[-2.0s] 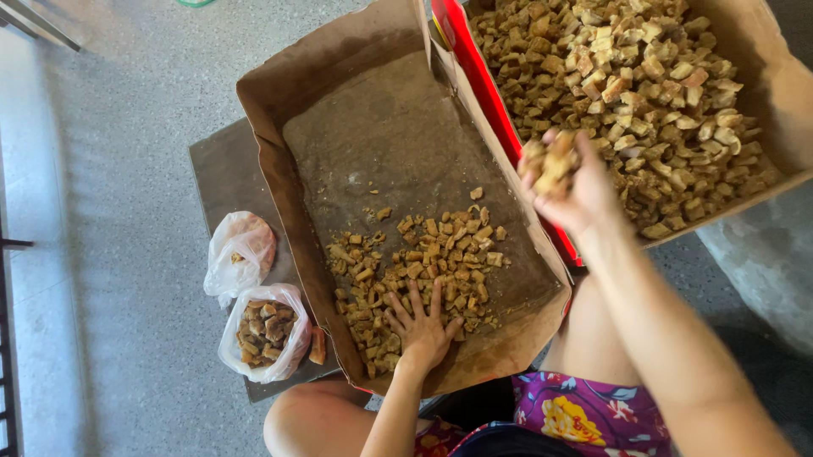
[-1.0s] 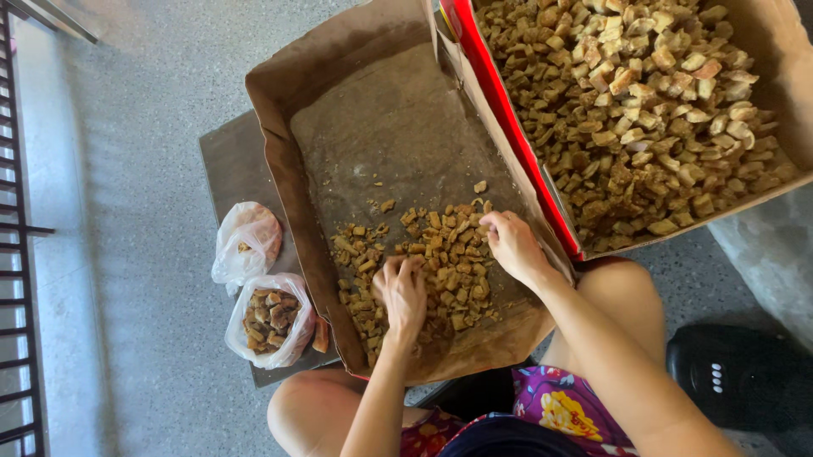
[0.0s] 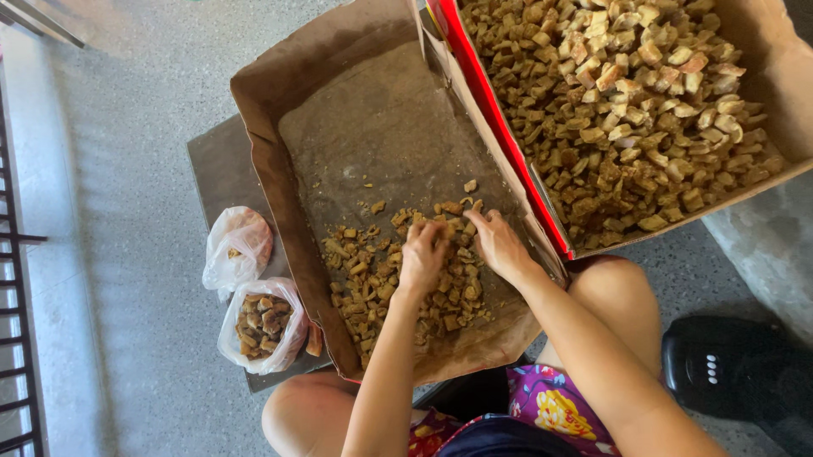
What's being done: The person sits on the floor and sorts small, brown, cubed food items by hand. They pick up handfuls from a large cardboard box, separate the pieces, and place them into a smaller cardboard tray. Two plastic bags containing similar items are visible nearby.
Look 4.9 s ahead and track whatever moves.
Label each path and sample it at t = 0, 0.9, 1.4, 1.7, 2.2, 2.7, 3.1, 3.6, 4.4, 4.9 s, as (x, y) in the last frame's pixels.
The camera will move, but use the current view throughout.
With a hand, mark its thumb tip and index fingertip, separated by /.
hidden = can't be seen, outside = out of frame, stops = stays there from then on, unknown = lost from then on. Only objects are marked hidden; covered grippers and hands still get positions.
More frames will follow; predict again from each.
handful of brown food cubes: hidden (472, 211) (472, 221) (479, 221) (484, 233) (507, 221) (503, 229) (493, 231) (486, 240) (620, 53)
left hand: (444, 239)/(441, 226) (428, 255)/(417, 246) (416, 246)/(409, 237) (428, 248)/(420, 244) (478, 234)/(480, 214) (404, 224)/(405, 211) (455, 222)/(466, 204) (435, 215)/(437, 193) (448, 305)/(417, 267) (456, 315)/(422, 271)
right hand: (485, 234)/(471, 214) (479, 197)/(471, 215) (476, 203)/(472, 206) (484, 200)/(468, 200) (505, 194)/(453, 203) (511, 193)/(494, 199) (526, 200)/(496, 197) (514, 204)/(482, 197) (491, 216)/(480, 215) outside/(629, 19)

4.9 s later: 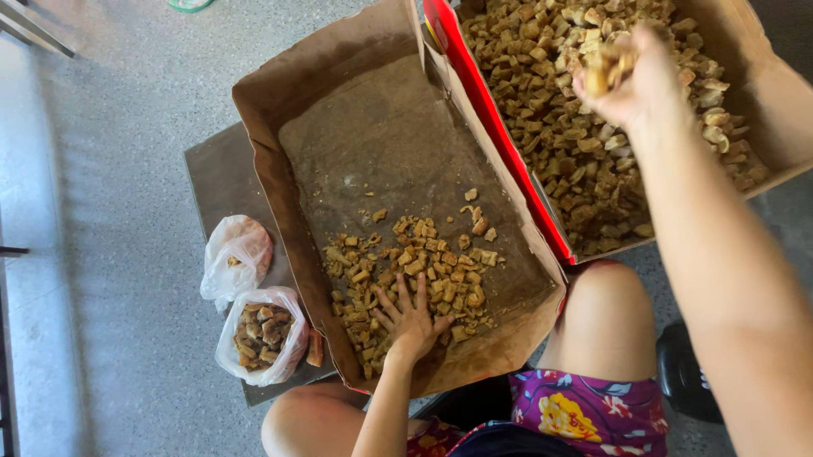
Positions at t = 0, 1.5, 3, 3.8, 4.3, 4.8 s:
handful of brown food cubes: hidden hidden (494, 213) (486, 218) (476, 224) (497, 205)
left hand: (454, 316)/(420, 274) (445, 245)/(458, 228) (451, 248)/(461, 237) (430, 233)/(442, 235) (459, 219)/(465, 217) (469, 258)/(482, 246)
right hand: (632, 21)/(615, 38) (496, 238)/(477, 218) (504, 181)/(484, 190) (501, 189)/(478, 198) (485, 196)/(461, 211) (511, 182)/(490, 184)

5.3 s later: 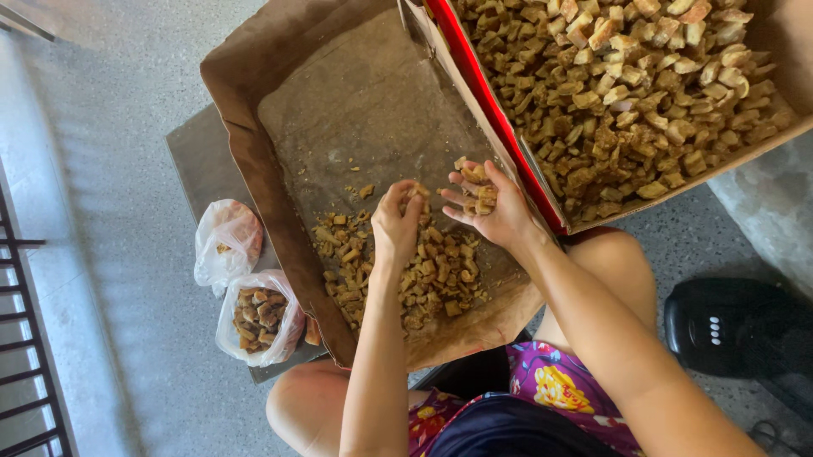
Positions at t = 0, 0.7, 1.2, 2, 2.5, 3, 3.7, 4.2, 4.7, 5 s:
left hand: (419, 197)/(420, 186) (437, 238)/(443, 235) (430, 230)/(433, 223) (419, 199)/(423, 195) (427, 265)/(431, 253) (395, 238)/(392, 234) (422, 240)/(425, 232) (436, 243)/(444, 233) (427, 222)/(427, 210) (461, 191)/(466, 172)

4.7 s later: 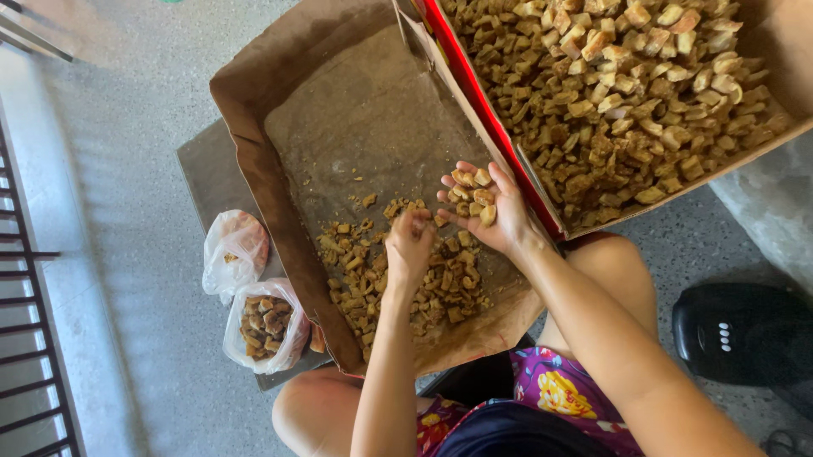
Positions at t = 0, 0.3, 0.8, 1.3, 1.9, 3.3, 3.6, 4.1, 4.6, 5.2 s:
left hand: (429, 228)/(429, 216) (461, 198)/(466, 179) (440, 227)/(451, 207) (447, 247)/(462, 226) (439, 211)/(450, 202) (454, 301)/(418, 257) (453, 297)/(418, 255) (453, 295)/(417, 254) (419, 223)/(418, 205) (413, 219)/(414, 207)
right hand: (494, 165)/(461, 166) (491, 168)/(461, 172) (496, 163)/(472, 165) (497, 163)/(470, 165) (487, 171)/(456, 171) outside (459, 205)/(455, 190) (474, 175)/(462, 160) (467, 184)/(468, 174) (467, 197)/(454, 199)

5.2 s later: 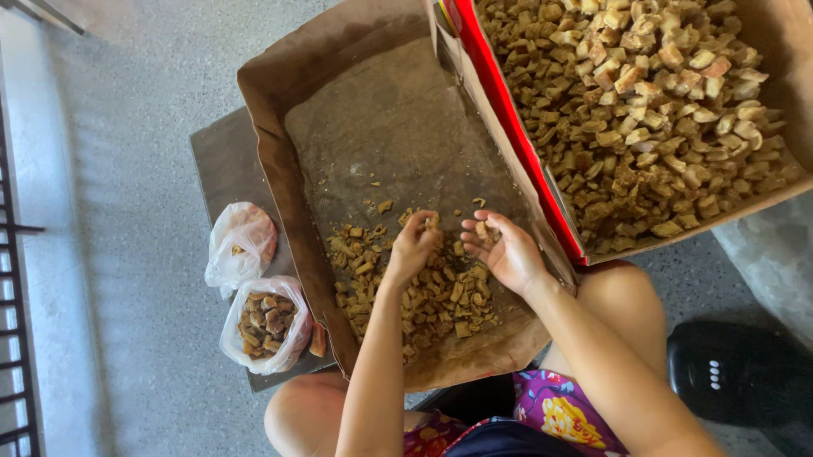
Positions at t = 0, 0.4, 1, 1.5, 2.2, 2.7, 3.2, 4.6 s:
handful of brown food cubes: (485, 232) (468, 244) (477, 245) (503, 234) (500, 227) (490, 229) (507, 222) (494, 229)
left hand: (432, 231)/(433, 219) (437, 237)/(453, 246) (442, 224)/(442, 204) (439, 244)/(444, 232) (445, 257)/(450, 238) (450, 236)/(461, 230) (486, 287)/(480, 269) (486, 229)/(476, 207)
right hand: (492, 214)/(477, 215) (493, 215)/(461, 227) (496, 205)/(466, 218) (512, 203)/(501, 209) (511, 201)/(499, 205) (509, 200)/(485, 206) (515, 193)/(502, 198) (513, 196)/(482, 201)

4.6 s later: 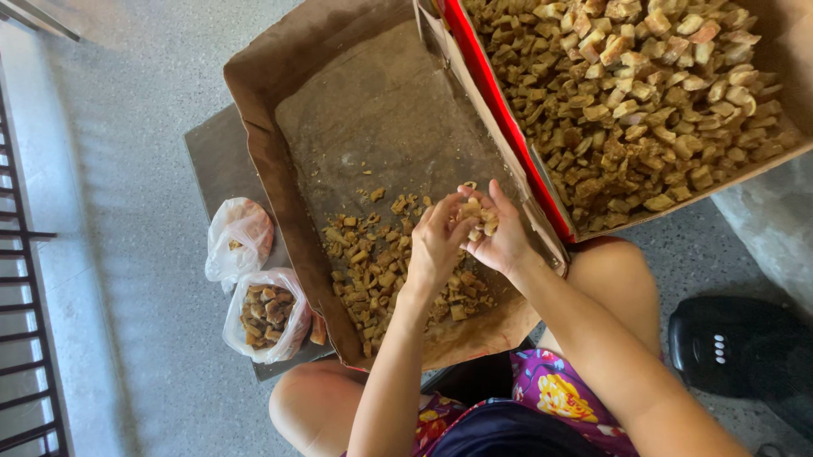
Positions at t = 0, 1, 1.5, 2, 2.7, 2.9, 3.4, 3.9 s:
left hand: (465, 218)/(455, 197) (429, 311)/(417, 286) (444, 298)/(450, 280) (433, 285)/(435, 271) (466, 297)/(459, 283) (449, 294)/(442, 281) (434, 305)/(431, 296) (426, 311)/(430, 305)
right hand: (492, 184)/(463, 191) (639, 51)/(626, 42) (474, 293)/(451, 262) (477, 276)/(455, 257) (507, 248)/(497, 237) (499, 251)/(482, 245) (519, 225)/(510, 243) (502, 241)/(494, 247)

